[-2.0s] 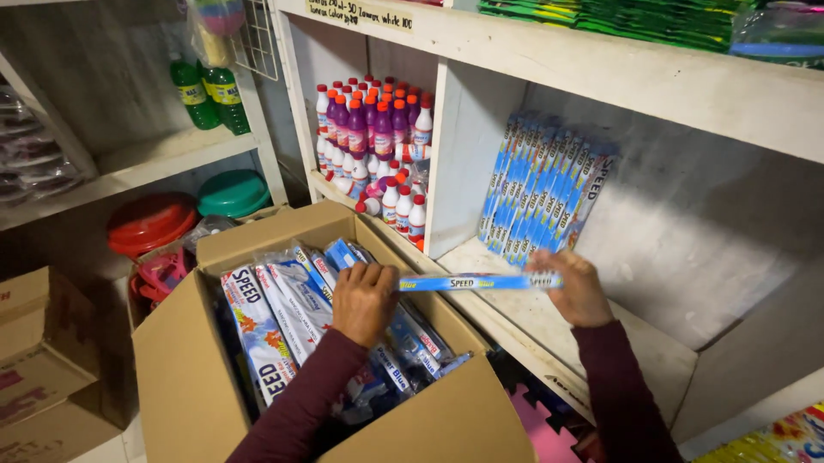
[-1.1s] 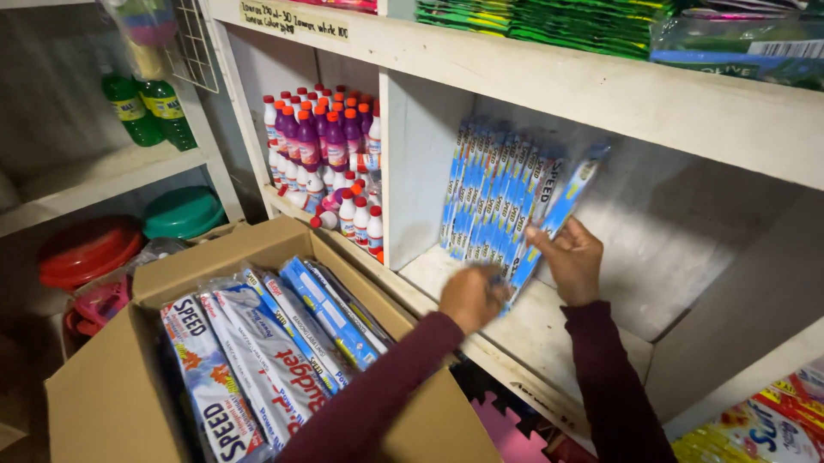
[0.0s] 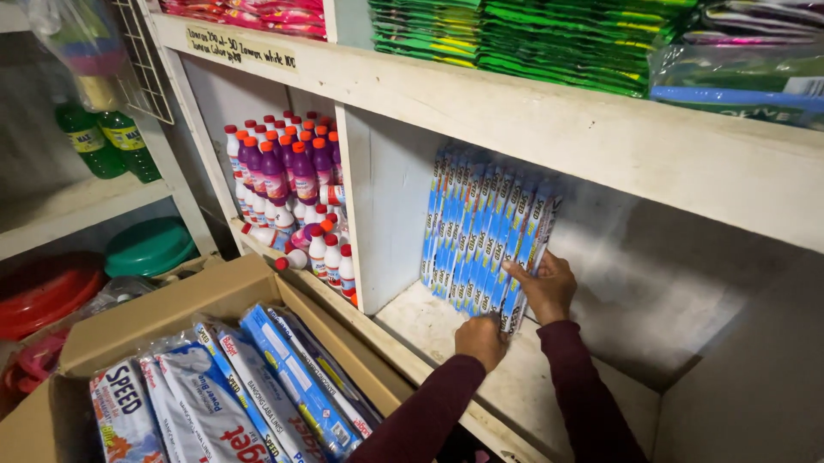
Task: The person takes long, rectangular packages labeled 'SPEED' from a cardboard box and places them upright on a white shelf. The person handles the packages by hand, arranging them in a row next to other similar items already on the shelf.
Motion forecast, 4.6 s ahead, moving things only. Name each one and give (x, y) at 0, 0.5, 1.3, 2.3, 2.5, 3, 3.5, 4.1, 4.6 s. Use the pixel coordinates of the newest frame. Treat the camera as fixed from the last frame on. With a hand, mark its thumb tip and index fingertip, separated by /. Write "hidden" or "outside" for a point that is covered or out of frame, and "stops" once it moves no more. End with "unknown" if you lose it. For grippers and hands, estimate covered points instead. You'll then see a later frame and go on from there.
dark blue detergent package: (300, 378) (300, 378) (300, 378) (300, 378) (300, 378) (300, 378) (300, 378) (300, 378) (297, 396)
white Budget detergent package: (212, 412) (212, 412) (212, 412) (212, 412) (212, 412) (212, 412) (218, 449) (227, 432) (227, 432)
left hand: (504, 333)/(496, 332) (500, 333)/(491, 330) (500, 334)/(491, 330) (501, 334)/(488, 330) (495, 333)/(492, 329) (312, 351)/(309, 349) (155, 390)/(112, 391) (161, 400)/(121, 398) (160, 404)/(122, 399)
right hand: (506, 265)/(522, 253) (499, 274)/(518, 251) (498, 280)/(513, 266) (492, 294)/(510, 279) (501, 296)/(543, 271) (454, 346)/(490, 311) outside/(225, 443) outside/(257, 432) (300, 441)/(287, 409)

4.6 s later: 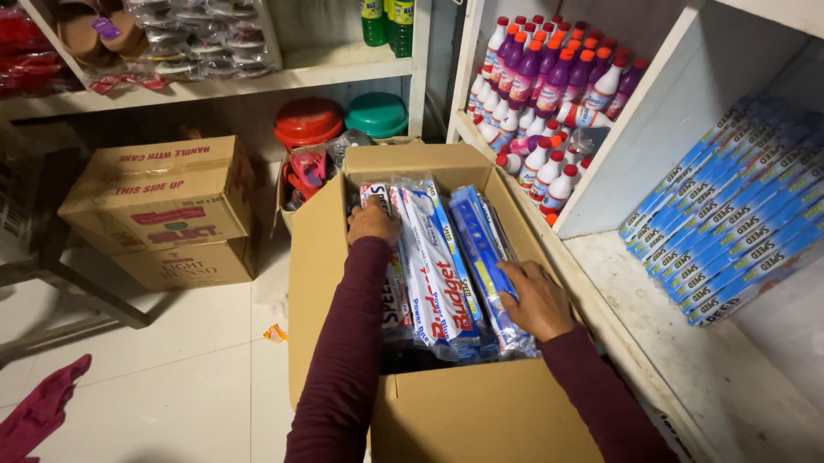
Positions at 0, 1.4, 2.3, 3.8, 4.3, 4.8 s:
light blue SPEED package: (455, 262) (465, 249) (624, 229) outside outside outside
left hand: (398, 218)/(375, 202) (401, 218)/(379, 202) (568, 336)/(575, 271) (740, 314)/(729, 307) (733, 309)/(722, 305) (736, 313)/(718, 303)
right hand: (499, 294)/(497, 266) (462, 271)/(481, 269) (573, 267)/(589, 267) (809, 247)/outside (798, 244)/outside (784, 256)/outside

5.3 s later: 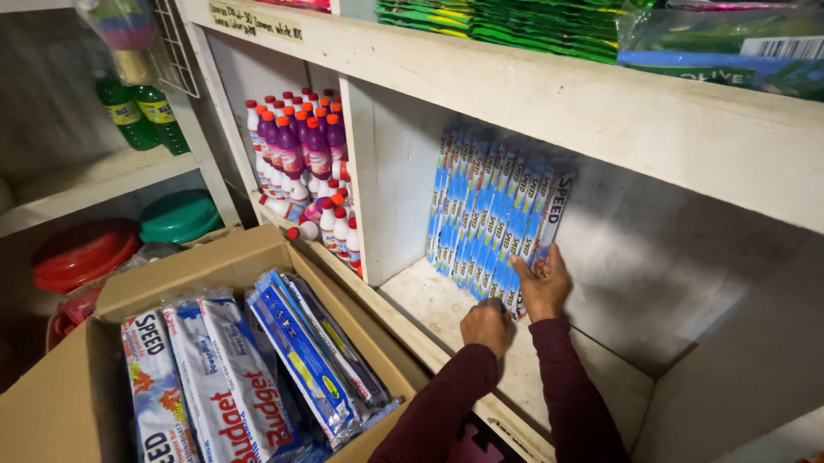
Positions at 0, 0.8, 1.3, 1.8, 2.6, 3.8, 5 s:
left hand: (509, 315)/(500, 313) (504, 312)/(494, 309) (469, 186)/(469, 174) (490, 157)/(509, 128) (491, 167)/(508, 142) (483, 173)/(497, 151) (483, 170)/(486, 164)
right hand: (513, 257)/(533, 242) (494, 277)/(537, 249) (493, 277)/(531, 252) (492, 279)/(527, 257) (492, 280)/(529, 258) (472, 283)/(479, 253) (456, 301)/(456, 262)

